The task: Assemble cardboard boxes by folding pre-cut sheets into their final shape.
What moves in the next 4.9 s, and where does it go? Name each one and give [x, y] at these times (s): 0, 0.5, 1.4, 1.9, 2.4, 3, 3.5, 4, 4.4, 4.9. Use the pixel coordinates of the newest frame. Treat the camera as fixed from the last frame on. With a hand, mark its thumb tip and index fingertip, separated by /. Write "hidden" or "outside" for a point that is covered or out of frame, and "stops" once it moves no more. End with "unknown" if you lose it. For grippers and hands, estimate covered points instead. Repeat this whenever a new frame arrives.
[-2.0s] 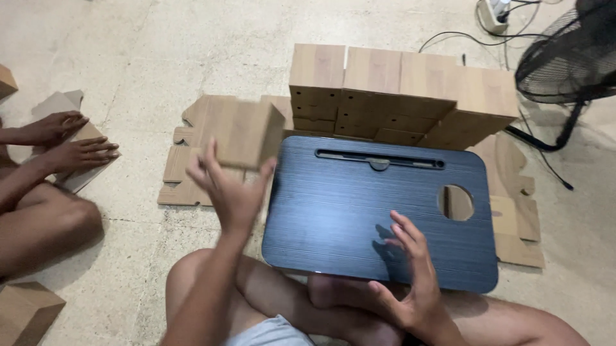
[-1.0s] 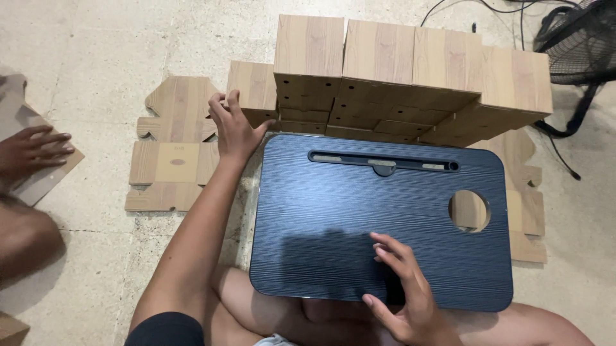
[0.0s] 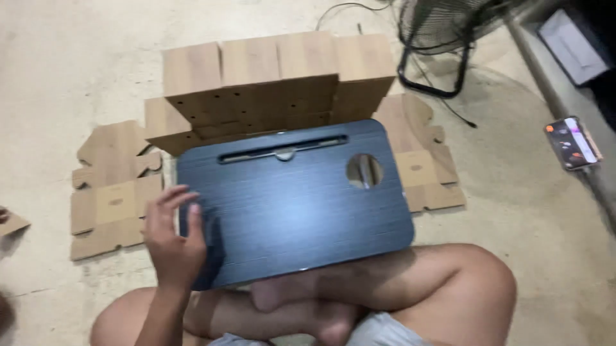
pre-cut wood-print cardboard sheet: [420, 159] [420, 159] [426, 153] [429, 150] [429, 153] [430, 153] [436, 160] [465, 159] [461, 198] [369, 250]
left hand: [196, 203]/[196, 195] [224, 204]/[224, 192] [299, 194]/[295, 180] [301, 191]/[296, 175] [302, 192]/[297, 176] [301, 193]/[297, 178] [301, 194]/[296, 178] [297, 196]/[292, 182] [380, 270]/[350, 221] [297, 276]/[306, 247]

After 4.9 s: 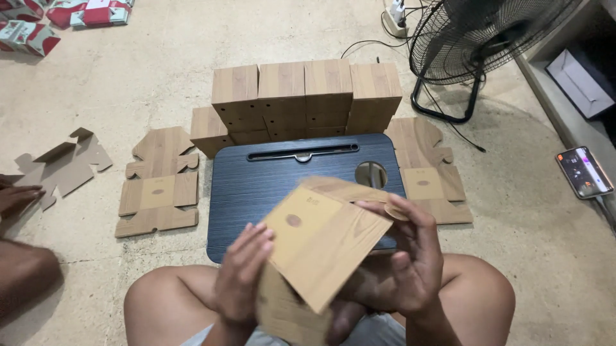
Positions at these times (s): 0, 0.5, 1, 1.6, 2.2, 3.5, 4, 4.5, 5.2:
pre-cut wood-print cardboard sheet: [322, 240] [296, 209] [300, 210] [300, 211] [296, 212] [297, 213] [300, 214] [304, 214] [294, 213]
left hand: [263, 266]/[270, 241] [237, 212]/[230, 210] [295, 233]/[276, 199] [305, 216]/[289, 194] [319, 230]/[304, 200] [320, 232]/[305, 198] [323, 233]/[309, 199] [282, 224]/[272, 202] [230, 211]/[246, 196]
right hand: [390, 251]/[394, 199] [364, 201]/[375, 176] [370, 207]/[382, 193] [307, 249]/[317, 206] [321, 234]/[338, 199] [325, 242]/[343, 207] [320, 256]/[340, 217] [331, 244]/[345, 195] [298, 248]/[305, 211]

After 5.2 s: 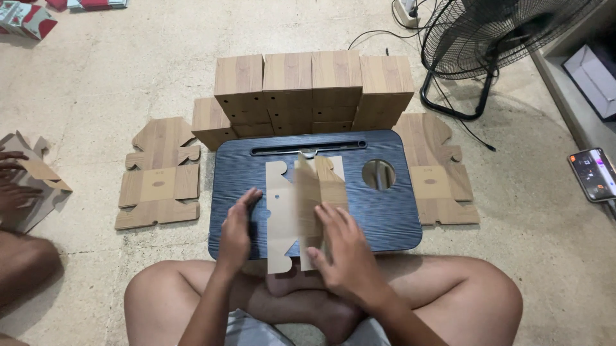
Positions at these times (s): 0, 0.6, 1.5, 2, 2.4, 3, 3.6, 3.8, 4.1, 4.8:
pre-cut wood-print cardboard sheet: [306, 210] [305, 207] [307, 207] [324, 205] [323, 207] [321, 209] [317, 209] [316, 209] [317, 212] [328, 214]
left hand: [240, 206]/[256, 190] [317, 234]/[302, 202] [318, 236]/[289, 201] [357, 246]/[340, 203] [354, 244]/[345, 207] [351, 239]/[343, 208] [347, 241]/[342, 211] [342, 244]/[339, 212] [303, 230]/[283, 204] [305, 228]/[302, 206]
right hand: [310, 246]/[317, 208] [318, 265]/[324, 226] [333, 231]/[345, 202] [369, 208]/[369, 202] [371, 201]/[381, 211] [359, 205]/[370, 191] [347, 223]/[363, 189] [341, 223]/[344, 191] [337, 229]/[339, 197] [339, 227]/[339, 198]

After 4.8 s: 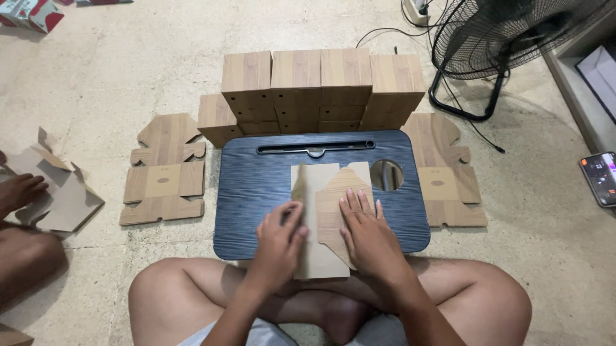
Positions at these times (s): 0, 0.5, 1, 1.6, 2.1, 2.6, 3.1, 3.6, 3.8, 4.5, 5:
pre-cut wood-print cardboard sheet: [329, 215] [332, 212] [331, 212] [333, 212] [330, 212] [332, 212] [330, 213] [328, 211] [327, 211] [329, 215] [301, 211]
left hand: [306, 230]/[303, 206] [335, 259]/[313, 221] [347, 258]/[308, 212] [349, 273]/[308, 218] [346, 252]/[307, 206] [350, 265]/[308, 208] [342, 287]/[309, 239] [322, 232]/[286, 199] [328, 231]/[287, 200] [264, 228]/[257, 207] [287, 223]/[287, 199]
right hand: [340, 228]/[341, 199] [318, 246]/[316, 208] [319, 246]/[317, 209] [320, 247]/[318, 207] [332, 248]/[318, 208] [320, 249]/[318, 208] [317, 245]/[316, 207] [321, 270]/[324, 199] [325, 259]/[326, 199] [393, 225]/[409, 182] [363, 233]/[382, 185]

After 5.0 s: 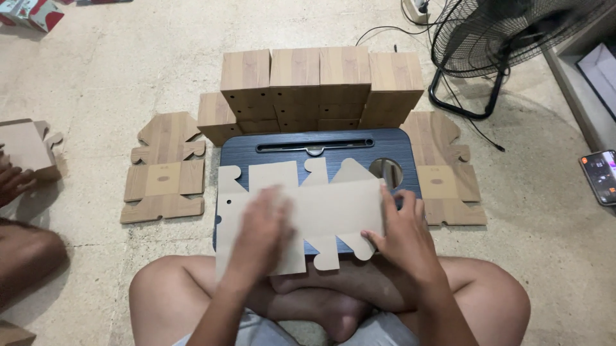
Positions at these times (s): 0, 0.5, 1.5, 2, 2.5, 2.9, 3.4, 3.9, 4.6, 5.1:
pre-cut wood-print cardboard sheet: [302, 213] [301, 213] [301, 212] [303, 211] [321, 210] [321, 210] [325, 211] [348, 211] [355, 209] [354, 209]
left hand: [288, 226]/[288, 201] [345, 246]/[340, 216] [342, 230]/[337, 218] [345, 231]/[340, 217] [316, 230]/[320, 212] [329, 230]/[317, 213] [301, 229]/[303, 215] [301, 227]/[309, 215] [315, 230]/[307, 191] [317, 236]/[307, 191]
right hand: [364, 236]/[384, 187] [373, 242]/[359, 213] [357, 237]/[368, 186] [374, 236]/[371, 212] [360, 254]/[349, 222] [338, 235]/[354, 208] [360, 236]/[362, 218] [361, 264]/[331, 227] [328, 237]/[351, 197] [338, 242]/[348, 195]

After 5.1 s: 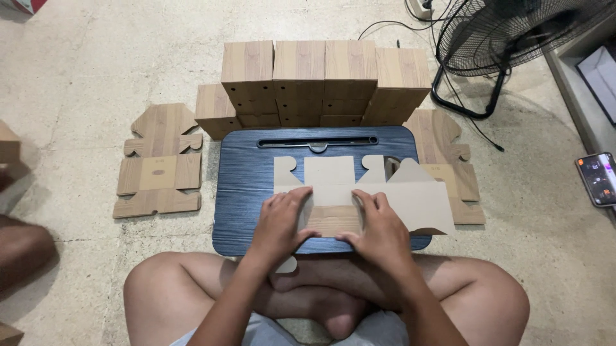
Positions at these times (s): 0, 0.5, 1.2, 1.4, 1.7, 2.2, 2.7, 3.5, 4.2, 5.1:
pre-cut wood-print cardboard sheet: [359, 206] [358, 204] [359, 209] [367, 208] [369, 207] [371, 208] [370, 207] [370, 207] [361, 202] [288, 206]
left hand: [321, 233]/[312, 187] [321, 234]/[310, 187] [279, 228]/[285, 214] [281, 238]/[292, 219] [278, 223]/[287, 203] [297, 248]/[291, 201] [299, 246]/[292, 200] [301, 247]/[294, 202] [295, 296]/[299, 230] [330, 294]/[326, 233]
right hand: [342, 240]/[353, 192] [343, 237]/[353, 189] [312, 277]/[304, 229] [308, 269]/[317, 236] [310, 243]/[328, 228] [312, 244]/[326, 224] [307, 243]/[326, 220] [317, 244]/[322, 216] [390, 221]/[397, 206] [384, 200]/[395, 171]

